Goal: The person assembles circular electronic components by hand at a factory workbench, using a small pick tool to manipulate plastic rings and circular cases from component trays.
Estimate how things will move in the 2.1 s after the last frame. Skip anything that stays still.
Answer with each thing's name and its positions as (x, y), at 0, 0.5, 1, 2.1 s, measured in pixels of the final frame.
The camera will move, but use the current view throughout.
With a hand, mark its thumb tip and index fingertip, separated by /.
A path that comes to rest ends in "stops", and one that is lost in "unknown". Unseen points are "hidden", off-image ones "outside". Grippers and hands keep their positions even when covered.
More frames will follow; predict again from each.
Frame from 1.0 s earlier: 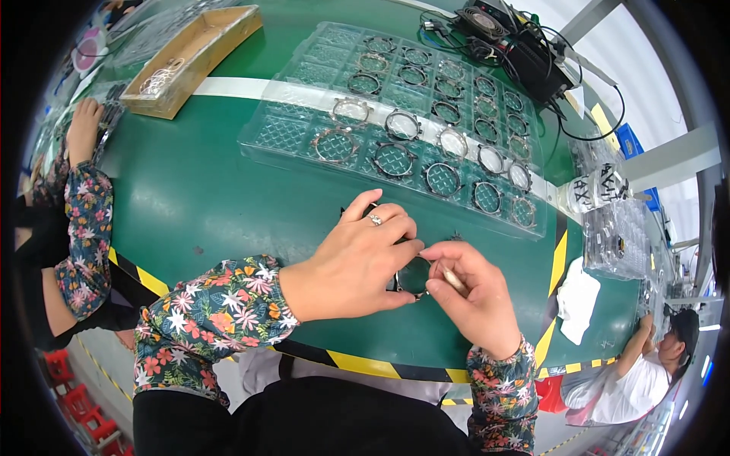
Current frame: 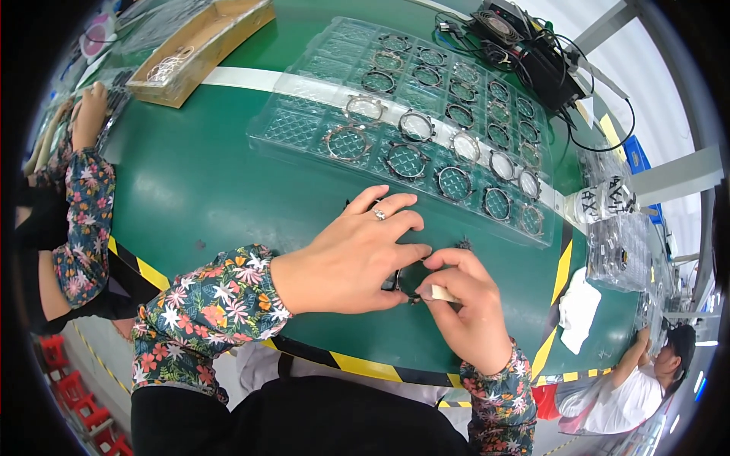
small cream pick tool: (444, 294) (469, 268) (466, 273) (438, 272)
left hand: (405, 294)/(425, 257) (396, 296)/(427, 256) (388, 292)/(418, 247) (372, 281)/(402, 226)
right hand: (435, 293)/(430, 286) (474, 266)/(468, 237) (471, 275)/(476, 220) (445, 277)/(445, 265)

